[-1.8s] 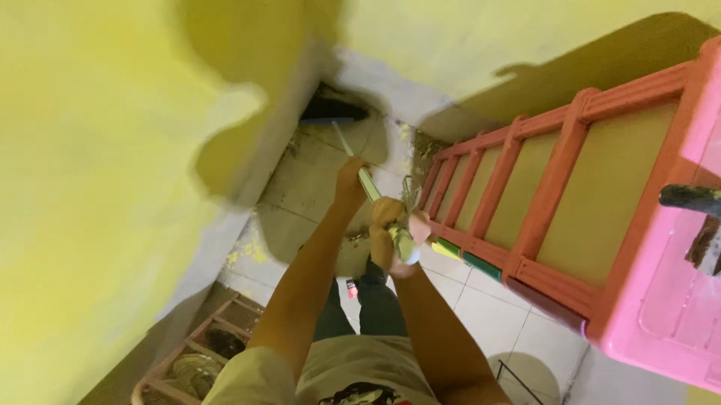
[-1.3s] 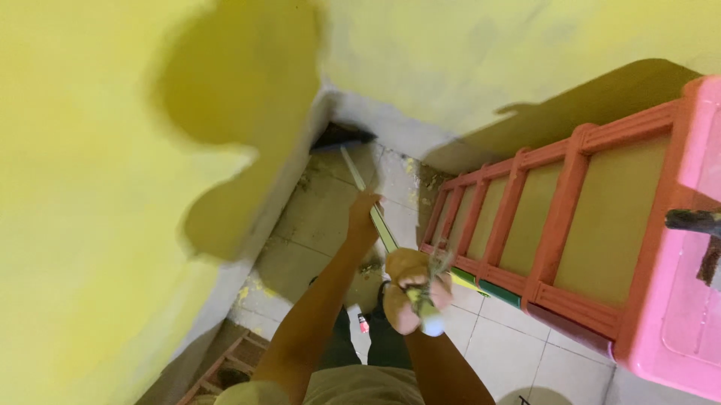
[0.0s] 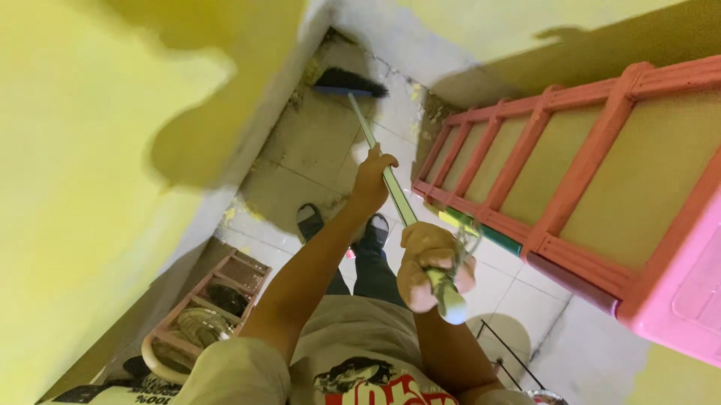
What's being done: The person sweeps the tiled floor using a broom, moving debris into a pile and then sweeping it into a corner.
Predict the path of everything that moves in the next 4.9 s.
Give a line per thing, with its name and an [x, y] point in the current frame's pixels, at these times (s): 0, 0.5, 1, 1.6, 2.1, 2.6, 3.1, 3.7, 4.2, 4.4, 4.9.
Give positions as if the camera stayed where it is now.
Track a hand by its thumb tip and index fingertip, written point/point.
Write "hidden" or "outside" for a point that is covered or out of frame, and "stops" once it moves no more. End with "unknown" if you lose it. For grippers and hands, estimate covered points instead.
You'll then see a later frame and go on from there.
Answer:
broom with pale green handle and black bristles: [389, 180] [385, 154] [386, 150] [402, 174] [395, 173] [397, 210] [386, 200] [411, 223] [404, 220] [401, 260] [389, 270]
left hand: [385, 174]/[392, 166] [387, 143]/[386, 144] [386, 143]/[386, 140] [397, 166]/[398, 165] [396, 162]/[395, 163] [396, 195]/[397, 192] [382, 190]/[384, 181] [398, 205]/[399, 193] [395, 194]/[393, 191] [398, 230]/[399, 228] [392, 242]/[389, 230]
right hand: [415, 269]/[421, 262] [402, 217]/[406, 217] [394, 213]/[400, 220] [439, 263]/[449, 260] [420, 229]/[426, 231] [433, 297]/[436, 301] [434, 250]/[435, 258] [480, 337]/[484, 331] [458, 290]/[467, 286] [462, 350]/[472, 342] [442, 396]/[454, 388]

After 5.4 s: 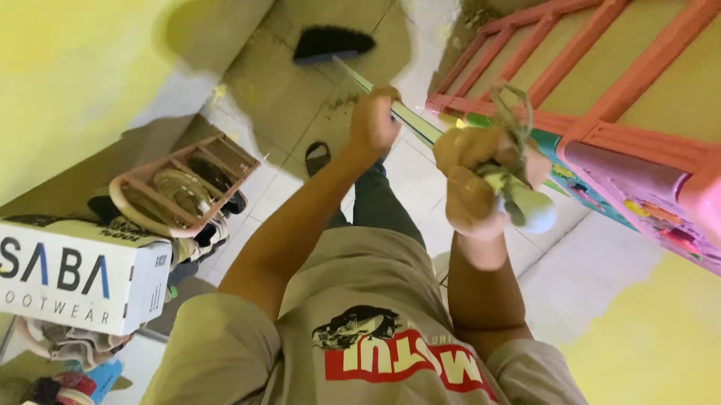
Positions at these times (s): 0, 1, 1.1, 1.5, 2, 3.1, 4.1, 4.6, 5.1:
broom with pale green handle and black bristles: [400, 111] [359, 131] [367, 151] [333, 156] [362, 183] [382, 200] [370, 186] [332, 147] [373, 169]
left hand: [394, 120]/[397, 105] [362, 122]/[368, 109] [365, 140]/[375, 123] [342, 128]/[339, 117] [373, 153]/[372, 147] [388, 167]/[383, 159] [372, 155]/[368, 152] [341, 120]/[334, 111] [382, 150]/[376, 137]
right hand: [476, 186]/[488, 179] [392, 218]/[404, 212] [398, 244]/[413, 242] [351, 271]/[372, 256] [397, 280]/[412, 280] [455, 298]/[464, 287] [447, 254]/[456, 259] [391, 209]/[407, 213] [492, 254]/[512, 254]

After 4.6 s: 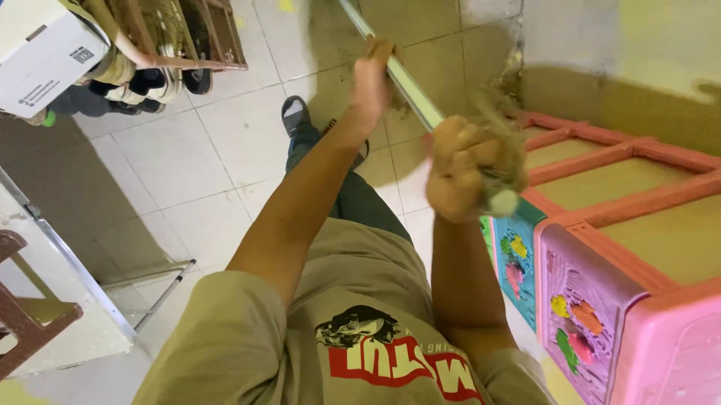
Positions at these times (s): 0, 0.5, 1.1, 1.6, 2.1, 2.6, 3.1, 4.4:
broom with pale green handle and black bristles: [397, 72] [435, 116] [398, 33] [432, 146] [405, 92] [431, 128] [336, 51] [346, 20]
left hand: [396, 68]/[399, 53] [422, 119]/[428, 102] [395, 46]/[403, 28] [422, 141]/[427, 127] [392, 86]/[401, 67] [425, 125]/[430, 101] [340, 63]/[345, 33] [342, 31]/[343, 14]
right hand: [457, 153]/[466, 169] [569, 244]/[589, 254] [476, 114]/[479, 128] [546, 267]/[553, 270] [479, 156]/[493, 176] [608, 223]/[613, 233] [434, 140]/[449, 146] [428, 79]/[427, 90]

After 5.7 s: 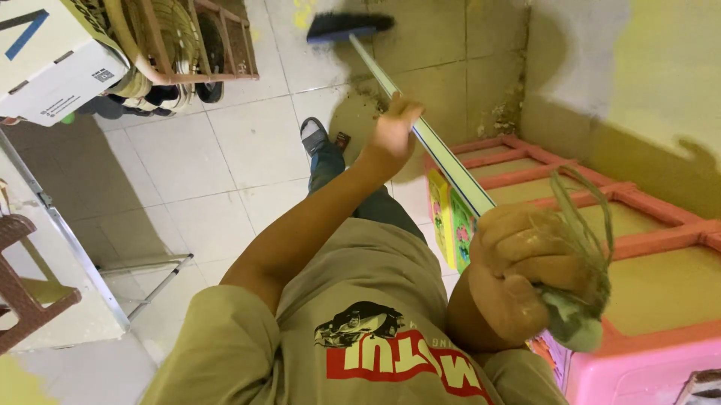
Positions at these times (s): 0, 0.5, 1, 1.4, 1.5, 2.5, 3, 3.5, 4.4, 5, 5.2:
broom with pale green handle and black bristles: [421, 130] [411, 126] [398, 137] [370, 151] [378, 187] [328, 194] [377, 289] [388, 209] [403, 264] [410, 223] [395, 281]
left hand: [405, 130]/[421, 112] [406, 117]/[413, 109] [393, 134]/[400, 119] [372, 141]/[381, 128] [381, 174]/[390, 164] [335, 161]/[343, 153] [374, 249]/[386, 247] [398, 170]/[404, 166] [396, 238]/[410, 229] [401, 194]/[412, 190] [389, 249]/[398, 245]
right hand: [471, 208]/[470, 211] [474, 210]/[479, 211] [452, 246]/[461, 254] [422, 258]/[430, 264] [439, 295]/[444, 301] [336, 309]/[351, 318] outside [375, 312]/[377, 313] [410, 387]/[410, 395] [431, 339]/[432, 351] outside

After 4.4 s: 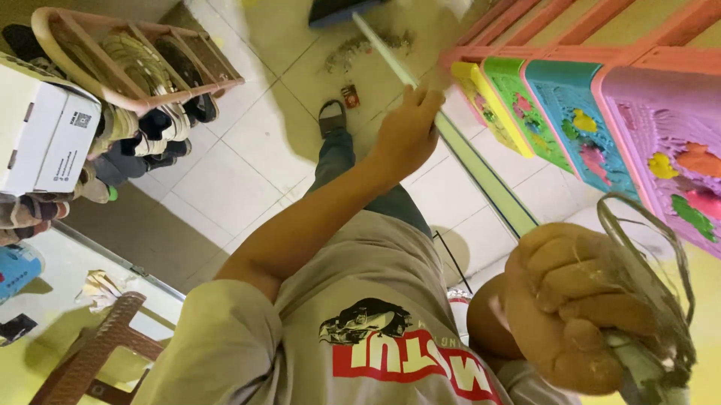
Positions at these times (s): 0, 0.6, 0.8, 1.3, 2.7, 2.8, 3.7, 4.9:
broom with pale green handle and black bristles: [444, 126] [434, 86] [450, 162] [466, 230] [464, 126] [450, 111] [475, 129] [464, 162]
left hand: [430, 120]/[440, 98] [418, 79]/[427, 66] [435, 146]/[442, 134] [436, 190]/[453, 181] unknown
right hand: [514, 244]/[520, 255] [520, 183]/[528, 199] [536, 279]/[542, 289] outside/[536, 402] [482, 210]/[483, 219] [492, 216]/[493, 225] [506, 244]/[507, 253] [516, 273]/[514, 282]

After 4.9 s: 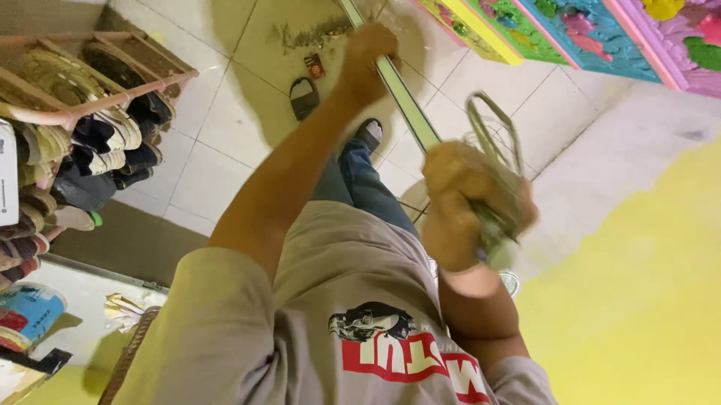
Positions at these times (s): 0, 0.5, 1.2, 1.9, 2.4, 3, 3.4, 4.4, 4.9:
broom with pale green handle and black bristles: [386, 70] [425, 181] [422, 156] [399, 154] [398, 194] [316, 192] [302, 186] [354, 254] [416, 290]
left hand: [397, 67]/[388, 68] [433, 166]/[420, 169] [432, 140]/[424, 138] [406, 120]/[398, 121] [411, 183]/[407, 176] [343, 157]/[331, 161] [331, 146]/[322, 151] [367, 208]/[358, 210] [420, 259]/[417, 260]
right hand: [445, 181]/[447, 194] [514, 288]/[508, 303] [523, 296]/[531, 303] [489, 329]/[489, 335] [469, 333]/[482, 343] [367, 362]/[372, 360] [334, 312]/[344, 312] [407, 375]/[412, 377] outside

